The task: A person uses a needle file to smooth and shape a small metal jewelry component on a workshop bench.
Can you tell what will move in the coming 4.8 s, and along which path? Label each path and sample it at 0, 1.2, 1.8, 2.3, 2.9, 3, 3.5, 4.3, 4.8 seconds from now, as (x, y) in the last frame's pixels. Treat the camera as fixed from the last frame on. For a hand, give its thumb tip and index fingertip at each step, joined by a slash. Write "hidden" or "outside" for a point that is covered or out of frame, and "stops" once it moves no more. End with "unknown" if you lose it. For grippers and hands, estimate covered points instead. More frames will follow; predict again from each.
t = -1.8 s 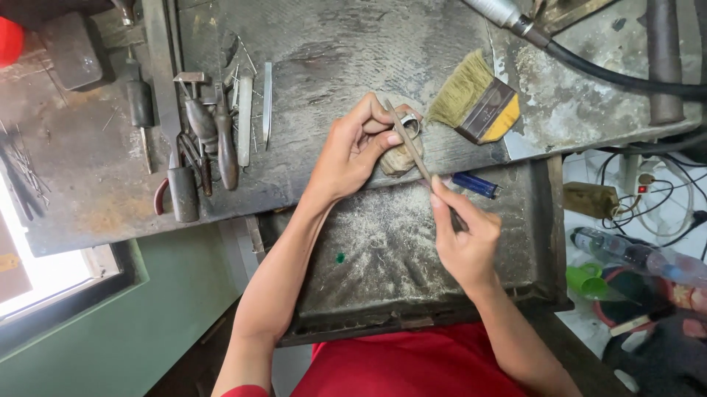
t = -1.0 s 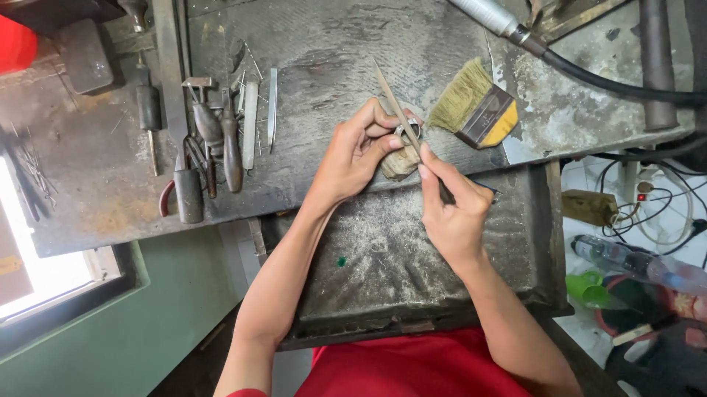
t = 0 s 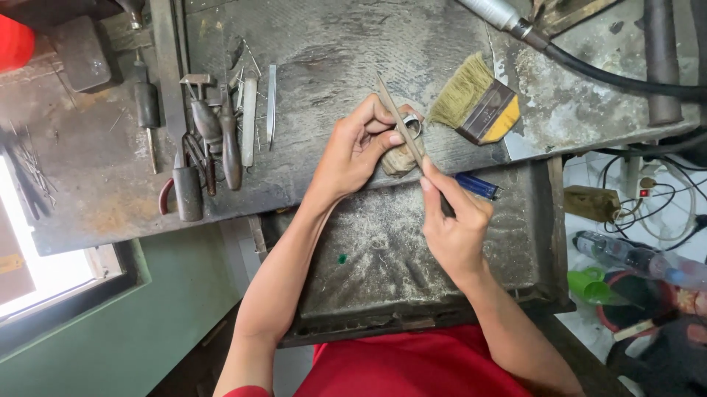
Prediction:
long metal needle file: (412, 147) (427, 175) (410, 122) (416, 117) (420, 122) (419, 128) (428, 148) (416, 110) (415, 106)
right hand: (428, 181)/(421, 168) (438, 202)/(434, 187) (426, 163)/(419, 151) (436, 158)/(428, 144) (442, 153)/(429, 139) (440, 160)/(428, 146) (439, 173)/(429, 158) (438, 151)/(427, 139) (438, 152)/(428, 138)

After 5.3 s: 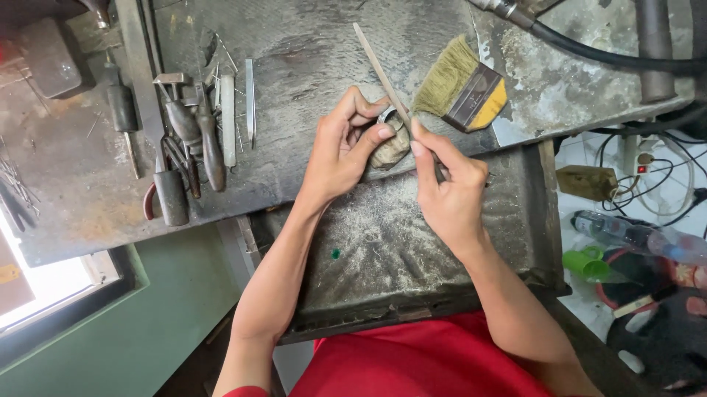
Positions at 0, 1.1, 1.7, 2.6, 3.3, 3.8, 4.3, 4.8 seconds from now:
long metal needle file: (393, 96) (423, 170) (425, 157) (432, 146) (406, 125) (401, 119) (411, 142) (426, 175)
right hand: (419, 142)/(406, 129) (433, 194)/(423, 182) (432, 176)/(422, 165) (442, 181)/(439, 157) (429, 173)/(421, 155) (420, 158)/(413, 138) (427, 179)/(421, 159) (434, 194)/(429, 175)

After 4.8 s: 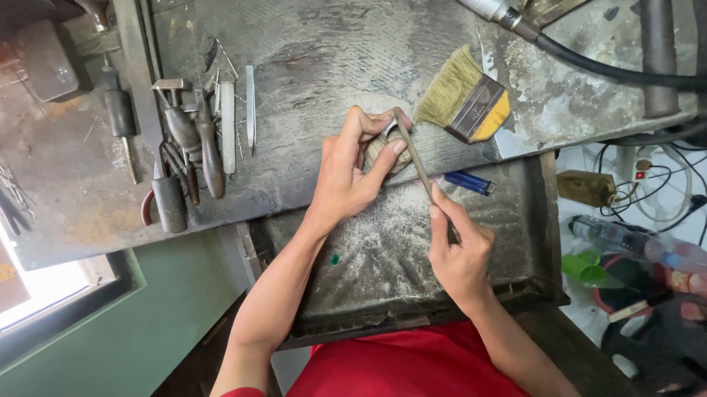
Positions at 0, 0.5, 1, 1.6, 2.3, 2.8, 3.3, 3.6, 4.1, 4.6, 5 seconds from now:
long metal needle file: (429, 187) (426, 179) (415, 150) (419, 159) (419, 158) (428, 184) (431, 190) (403, 117) (416, 147) (418, 152) (411, 134)
right hand: (436, 206)/(431, 188) (434, 206)/(428, 185) (428, 186)/(421, 166) (432, 192)/(427, 171) (433, 192)/(427, 172) (438, 210)/(433, 190) (443, 216)/(437, 196) (432, 178)/(423, 156) (432, 178)/(422, 158) (436, 185)/(427, 164) (432, 157)/(421, 136)

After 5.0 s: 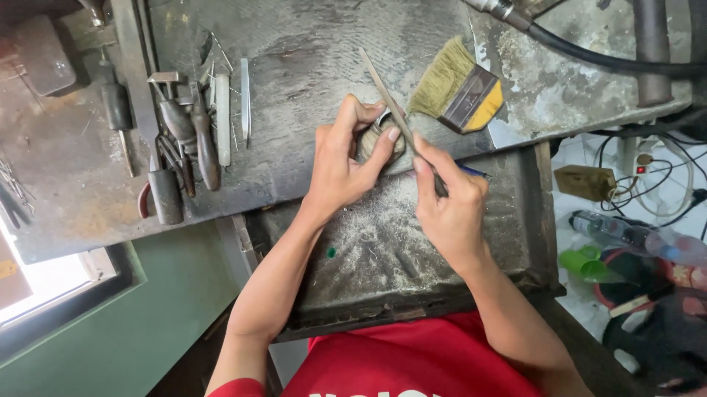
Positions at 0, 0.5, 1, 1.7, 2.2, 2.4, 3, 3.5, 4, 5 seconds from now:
silver metal ring: (384, 119) (384, 118) (383, 118) (384, 118) (384, 116) (388, 119) (385, 119) (386, 119) (390, 121) (362, 217)
long metal needle file: (400, 120) (400, 122) (388, 98) (406, 139) (408, 135) (400, 111) (412, 148) (414, 149) (395, 100) (408, 147)
yellow-handled paintbrush: (460, 88) (460, 88) (460, 88) (460, 88) (460, 88) (460, 88) (460, 88) (460, 88) (460, 88) (459, 106)
left hand: (393, 132)/(376, 125) (393, 132)/(374, 124) (391, 132)/(374, 124) (393, 132)/(375, 123) (393, 131)/(374, 124) (393, 131)/(375, 123) (394, 131)/(376, 123) (392, 133)/(374, 122) (393, 136)/(376, 122) (387, 228)/(340, 181)
right hand: (422, 143)/(410, 122) (419, 146)/(408, 125) (416, 142)/(404, 119) (420, 168)/(412, 149) (425, 164)/(416, 146) (421, 155)/(414, 134) (421, 172)/(414, 155) (419, 165)/(412, 150) (418, 138)/(407, 117) (447, 126)/(490, 111)

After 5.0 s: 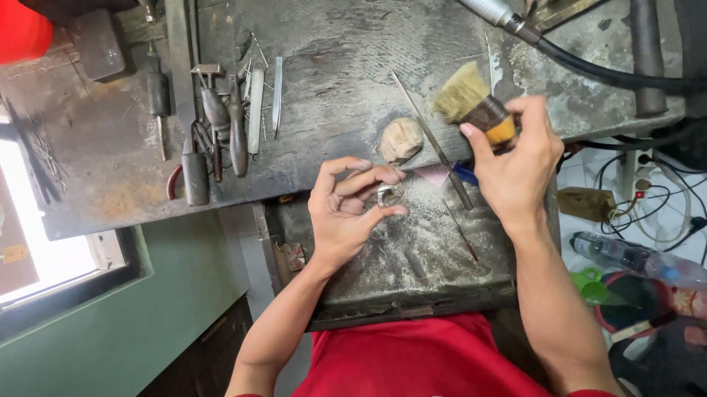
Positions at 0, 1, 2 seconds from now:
silver metal ring: (388, 196) (373, 194) (351, 148)
yellow-handled paintbrush: (477, 107) (426, 178) (484, 109)
left hand: (408, 211)/(368, 164) (385, 205)/(344, 187) (393, 265)/(439, 255)
right hand: (465, 125)/(506, 111) (444, 182)/(448, 168) (441, 177)/(454, 153)

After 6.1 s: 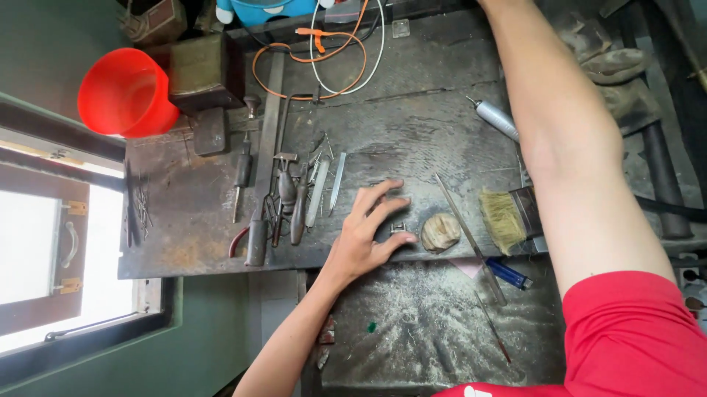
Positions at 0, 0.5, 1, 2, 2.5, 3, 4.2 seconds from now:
silver metal ring: (398, 229) (398, 229) (398, 229) (418, 244) (412, 234) (409, 222) (448, 209)
long metal needle file: (468, 237) (468, 237) (468, 237) (468, 237) (468, 238) (472, 255) (486, 264)
left hand: (418, 236)/(409, 202) (413, 228)/(404, 199) (421, 261)/(420, 227) (421, 257)/(415, 226) (425, 246)/(402, 209) (430, 237)/(400, 196) (451, 222)/(441, 201)

